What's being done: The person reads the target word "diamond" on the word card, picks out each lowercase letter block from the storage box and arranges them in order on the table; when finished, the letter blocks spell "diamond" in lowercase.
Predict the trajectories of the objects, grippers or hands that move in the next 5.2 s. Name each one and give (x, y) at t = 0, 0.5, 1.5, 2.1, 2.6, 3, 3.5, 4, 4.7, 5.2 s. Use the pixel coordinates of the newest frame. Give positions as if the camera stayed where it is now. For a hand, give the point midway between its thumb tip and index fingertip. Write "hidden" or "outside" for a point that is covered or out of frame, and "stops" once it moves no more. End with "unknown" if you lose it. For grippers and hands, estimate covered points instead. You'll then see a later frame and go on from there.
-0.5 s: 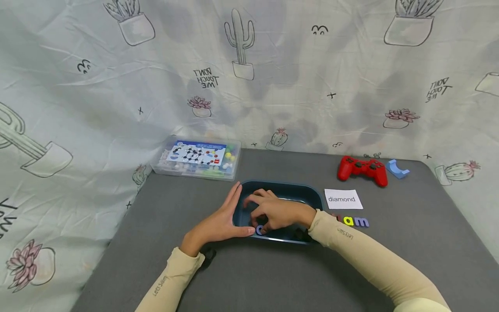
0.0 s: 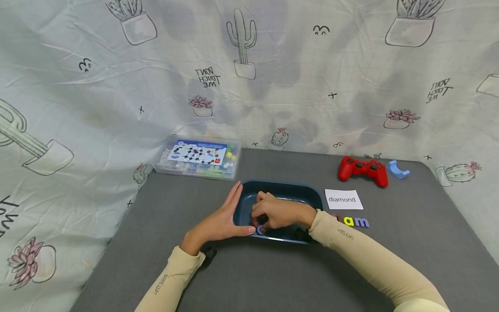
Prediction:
purple letter o block: (260, 230) (262, 227) (270, 212) (271, 208) (281, 203) (297, 199) (314, 198) (331, 201) (350, 207) (367, 213)
right hand: (256, 233) (257, 229) (264, 215) (265, 212) (276, 208) (292, 202) (312, 201) (330, 203) (350, 208) (368, 211)

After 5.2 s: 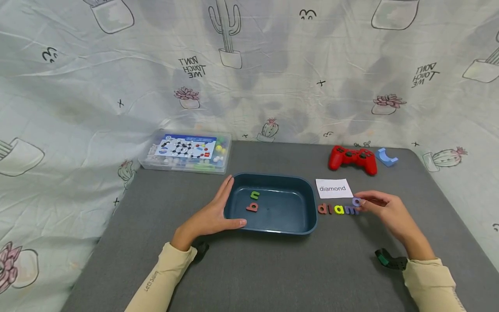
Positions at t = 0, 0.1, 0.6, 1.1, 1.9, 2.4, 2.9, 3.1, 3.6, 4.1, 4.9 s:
purple letter o block: (356, 202) (360, 203) (365, 210) stops
right hand: (358, 200) (360, 201) (367, 208) (365, 213) (363, 214) (362, 213) (362, 212) (366, 204) (354, 179) (314, 160) (252, 167)

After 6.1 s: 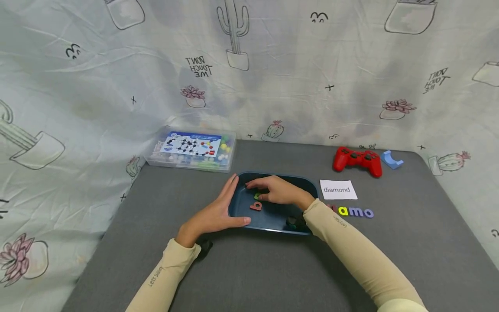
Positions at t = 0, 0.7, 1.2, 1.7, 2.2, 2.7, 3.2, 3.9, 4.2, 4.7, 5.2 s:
green letter n block: (257, 197) (258, 198) (259, 197) (260, 195) (260, 194) hidden hidden (275, 200) (275, 200) stops
right hand: (249, 193) (251, 200) (253, 201) (253, 197) (254, 196) (258, 198) (255, 193) (264, 198) (264, 198) (265, 201) (264, 202)

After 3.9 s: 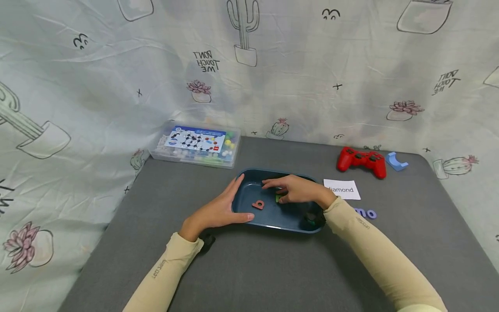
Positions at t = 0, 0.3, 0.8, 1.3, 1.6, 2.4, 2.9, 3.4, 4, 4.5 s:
green letter n block: (279, 198) (279, 198) (279, 199) (276, 201) (275, 200) (273, 199) (272, 199) (271, 199) (281, 187) (298, 186)
right hand: (268, 196) (268, 196) (269, 198) (268, 200) (269, 202) (268, 201) (267, 202) (266, 199) (276, 189) (294, 189)

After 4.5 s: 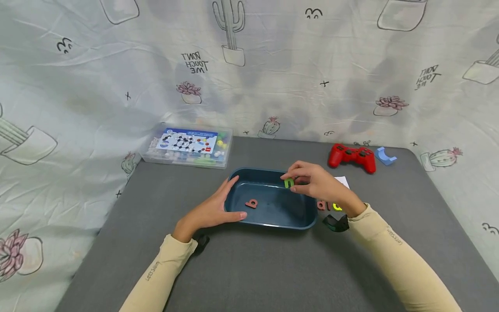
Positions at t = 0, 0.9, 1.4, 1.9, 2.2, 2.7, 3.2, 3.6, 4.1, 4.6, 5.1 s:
green letter n block: (288, 183) (327, 188) (354, 195) (375, 203) (374, 209) stops
right hand: (285, 185) (326, 190) (354, 196) (375, 205) (374, 209) (373, 214) (370, 211) (371, 210) (371, 209) (373, 207) (353, 176)

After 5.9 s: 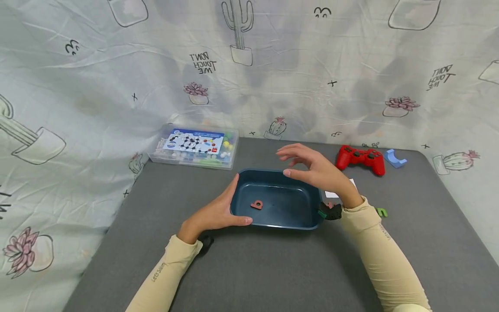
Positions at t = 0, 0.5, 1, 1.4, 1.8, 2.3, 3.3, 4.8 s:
reddish-brown letter d block: (257, 205) (257, 205) (257, 205) (257, 204) (257, 205) (257, 204) (256, 203) (298, 177)
right hand: (280, 165) (253, 182) (246, 199) (248, 200) (249, 204) (254, 208) (254, 204) (297, 172)

